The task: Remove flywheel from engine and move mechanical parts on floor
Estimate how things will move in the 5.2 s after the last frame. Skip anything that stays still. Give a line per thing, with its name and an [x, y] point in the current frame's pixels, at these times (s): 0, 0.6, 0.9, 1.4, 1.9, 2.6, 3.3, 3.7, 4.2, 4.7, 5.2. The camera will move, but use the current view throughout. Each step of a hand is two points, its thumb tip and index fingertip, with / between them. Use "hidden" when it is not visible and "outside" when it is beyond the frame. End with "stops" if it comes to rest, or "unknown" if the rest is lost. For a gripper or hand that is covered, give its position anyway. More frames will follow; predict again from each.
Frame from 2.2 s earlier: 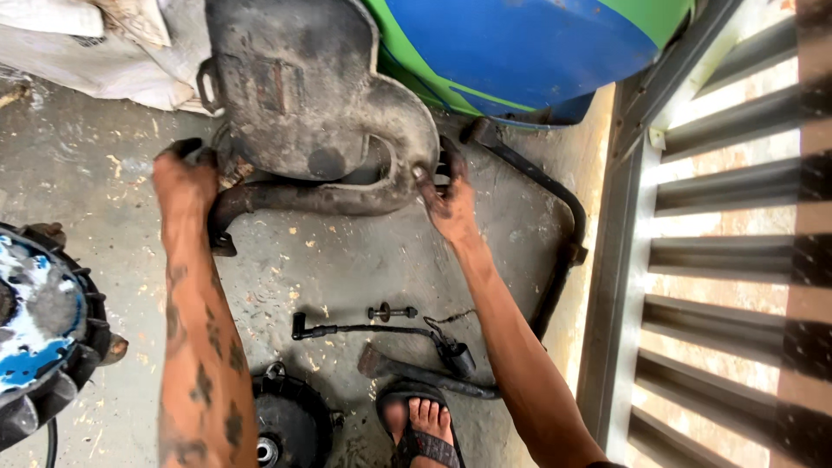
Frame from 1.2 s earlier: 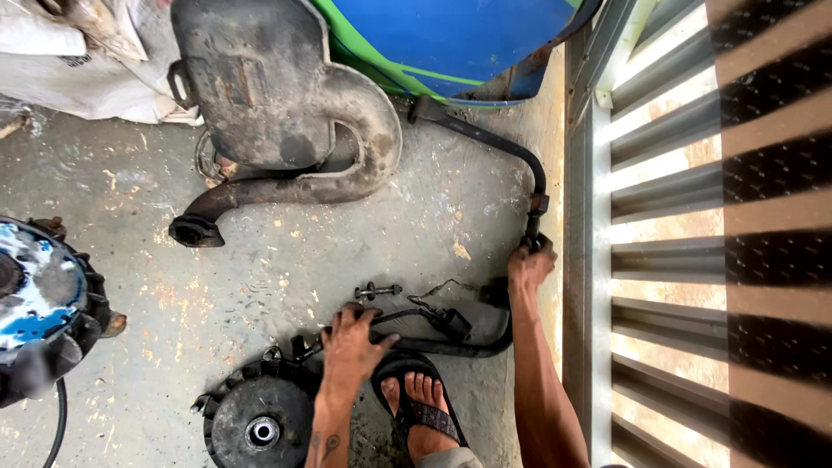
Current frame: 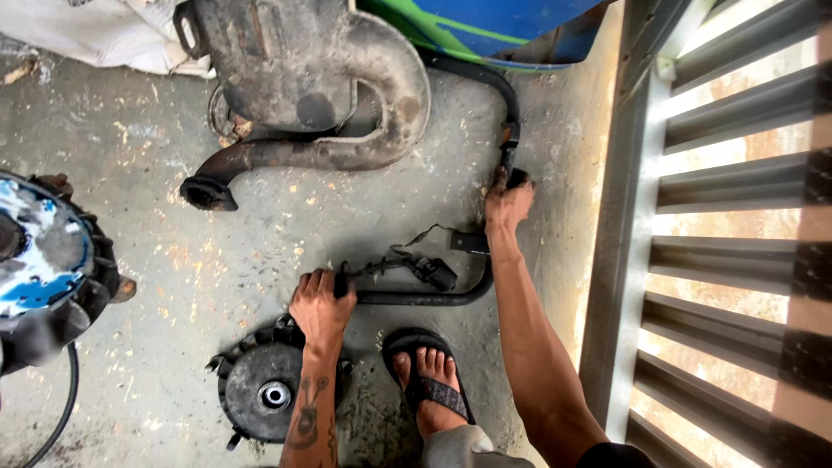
black U-shaped tubular stand: [504, 166] [475, 188] stops
black ignition coil with cable: [433, 270] [421, 267] [410, 239] [510, 147] [530, 213] [506, 103] [483, 79] [448, 107] [437, 126] stops
long bolt with washer and nut: [377, 268] [377, 268] [377, 268] [377, 268] [338, 235] [338, 234] [340, 229] [379, 186] [422, 190] [419, 167] [460, 128]
left hand: [344, 277]/[334, 282] [340, 261]/[324, 263] [337, 237]/[324, 242] [325, 234]/[314, 211] [342, 255]/[327, 242] [338, 249]/[326, 241] [343, 245]/[331, 237] [379, 198]/[377, 192] [421, 200]/[419, 192] [428, 183]/[426, 181] [446, 184]/[437, 177]
right hand: [506, 166]/[513, 177] [397, 296]/[413, 247] [400, 255]/[406, 225] [487, 149]/[489, 147] [514, 197]/[513, 193] [491, 119]/[498, 110] [519, 82]/[498, 65] [426, 132]/[449, 103] [424, 186]/[427, 184] [437, 178]/[427, 170] [464, 145]/[469, 146]

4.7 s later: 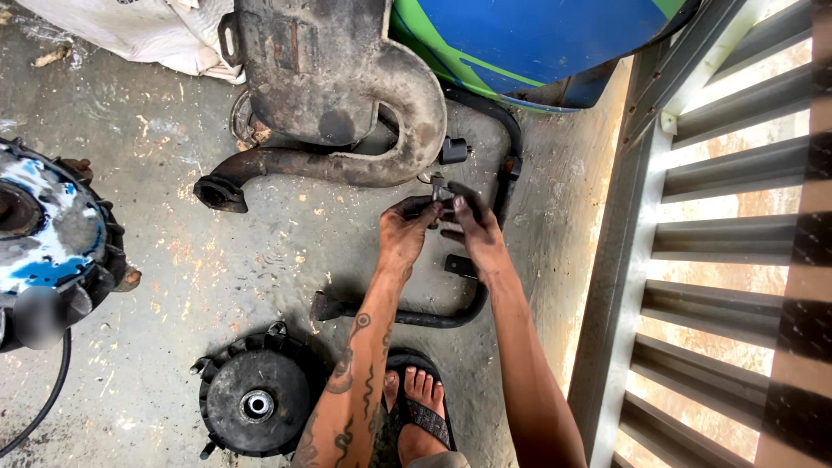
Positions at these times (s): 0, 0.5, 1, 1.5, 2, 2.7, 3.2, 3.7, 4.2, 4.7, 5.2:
long bolt with washer and nut: [438, 190] [476, 157] [485, 155] stops
round black finned flywheel cover: [257, 394] [257, 394] [257, 394] [260, 391] [272, 387] [168, 427] [206, 403] [217, 397] [226, 402] [228, 400] [234, 393]
left hand: [443, 206]/[441, 203] [461, 209]/[452, 201] [399, 246]/[397, 234] [194, 387]/[189, 379] [213, 435]/[218, 431] outside [255, 424]/[236, 432] [268, 404]/[240, 410] [295, 399]/[270, 406] [184, 455]/[187, 450] [180, 444]/[186, 438]
right hand: [453, 202]/[444, 193] [478, 173]/[482, 175] [424, 246]/[425, 228] [282, 348]/[291, 319] [297, 357]/[311, 337] [205, 359]/[195, 369] [231, 342]/[232, 347] [267, 352]/[272, 336] [257, 400]/[263, 398] [248, 360]/[254, 345] [261, 360]/[283, 353]

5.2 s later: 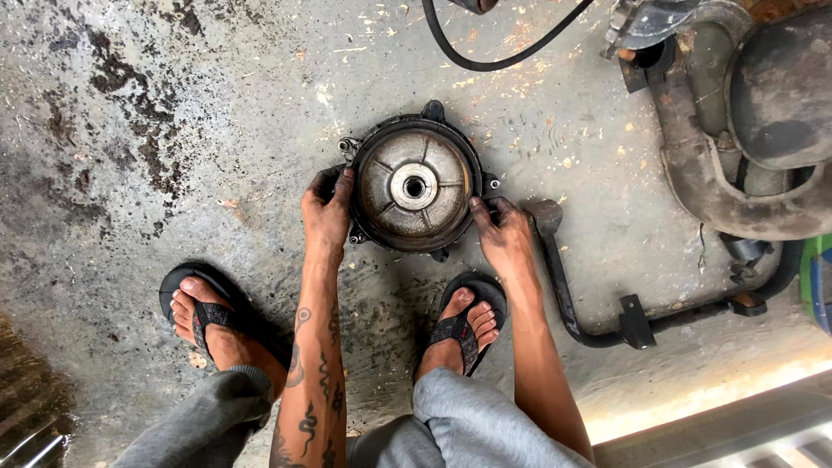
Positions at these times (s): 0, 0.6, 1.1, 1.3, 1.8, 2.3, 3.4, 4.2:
round black finned flywheel cover: [413, 183] [413, 184] [414, 185] [413, 185] [413, 184] [413, 184] [384, 177] outside
left hand: [353, 168]/[353, 167] [348, 169]/[351, 173] [348, 165]/[352, 167] [346, 164]/[349, 163] [344, 166]/[347, 164] [340, 162]/[343, 157] [337, 156]/[327, 162] outside
right hand: [472, 195]/[476, 205] [470, 194]/[474, 208] [474, 195]/[473, 207] [480, 195]/[472, 207] [479, 197]/[474, 209] [478, 198]/[474, 209] [443, 173]/[446, 182] outside

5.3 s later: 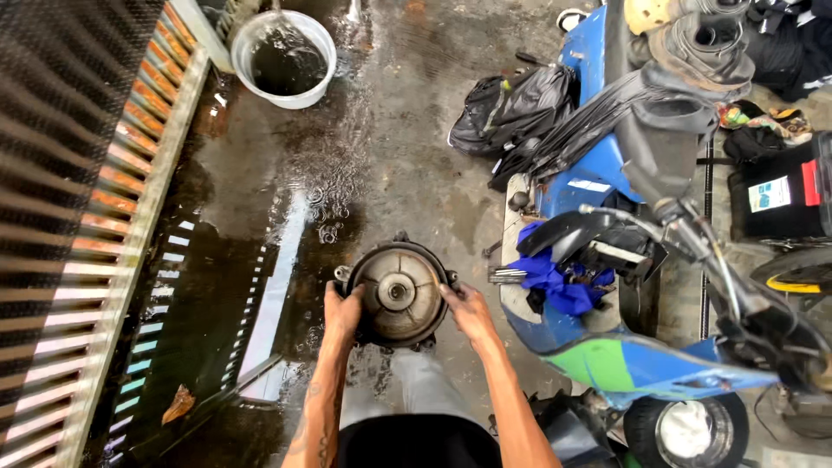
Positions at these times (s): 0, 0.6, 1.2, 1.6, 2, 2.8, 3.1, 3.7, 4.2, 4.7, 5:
round black finned flywheel cover: [397, 294] [360, 146] [357, 93] [355, 46] outside outside outside outside outside outside outside
left hand: [368, 284]/[357, 283] [333, 126]/[322, 135] [329, 67]/[323, 81] [327, 36]/[317, 38] outside outside outside outside outside outside outside
right hand: [444, 288]/[447, 301] [404, 131]/[418, 148] [403, 93]/[406, 116] [407, 28]/[413, 55] outside outside outside outside outside outside outside

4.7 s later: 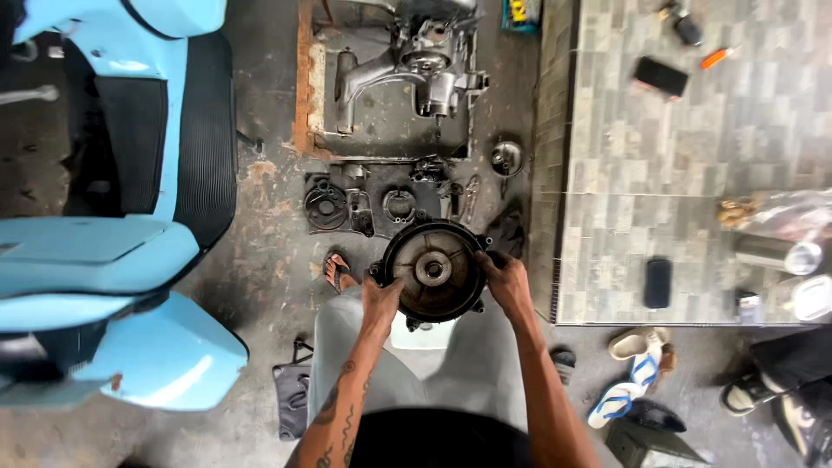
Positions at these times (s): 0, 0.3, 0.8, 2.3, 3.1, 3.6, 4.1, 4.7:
round black finned flywheel cover: [433, 270] [416, 230] [394, 182] [391, 163] [378, 182] [370, 194] [374, 198] [374, 178]
left hand: [406, 282]/[392, 276] [389, 231]/[367, 226] [362, 188]/[344, 187] [351, 145]/[347, 148] [340, 146]/[335, 156] [340, 177]/[337, 182] [346, 161]/[335, 176] [352, 118]/[348, 125]
right hand: [472, 257]/[475, 263] [468, 226]/[469, 233] [438, 165]/[443, 179] [425, 173]/[445, 187] [431, 216]/[472, 217] [412, 206]/[423, 222] [426, 221]/[429, 220] [425, 109]/[431, 125]

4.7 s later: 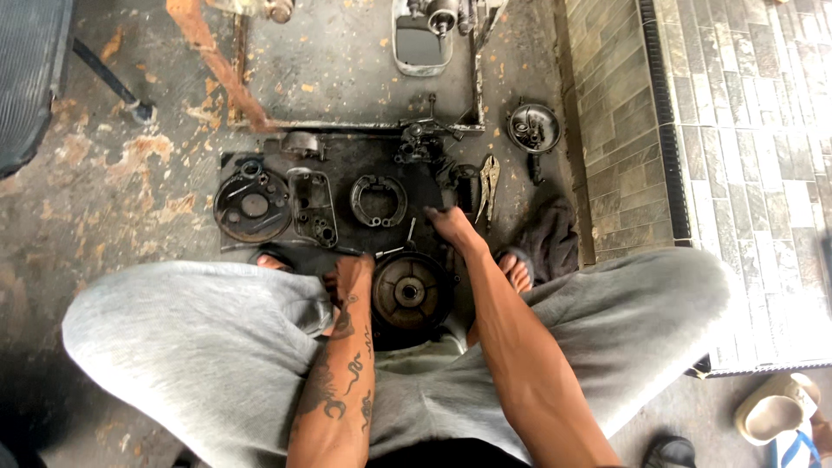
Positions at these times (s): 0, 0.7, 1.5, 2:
black cloth: [424, 195] [420, 192] [417, 181] [387, 176]
left hand: [367, 257]/[361, 263] [366, 243]/[361, 246] [367, 223]/[359, 232] [368, 192]/[353, 195]
right hand: [421, 215]/[429, 223] [423, 221]/[427, 218] [402, 213]/[418, 205] [409, 199]/[414, 197]

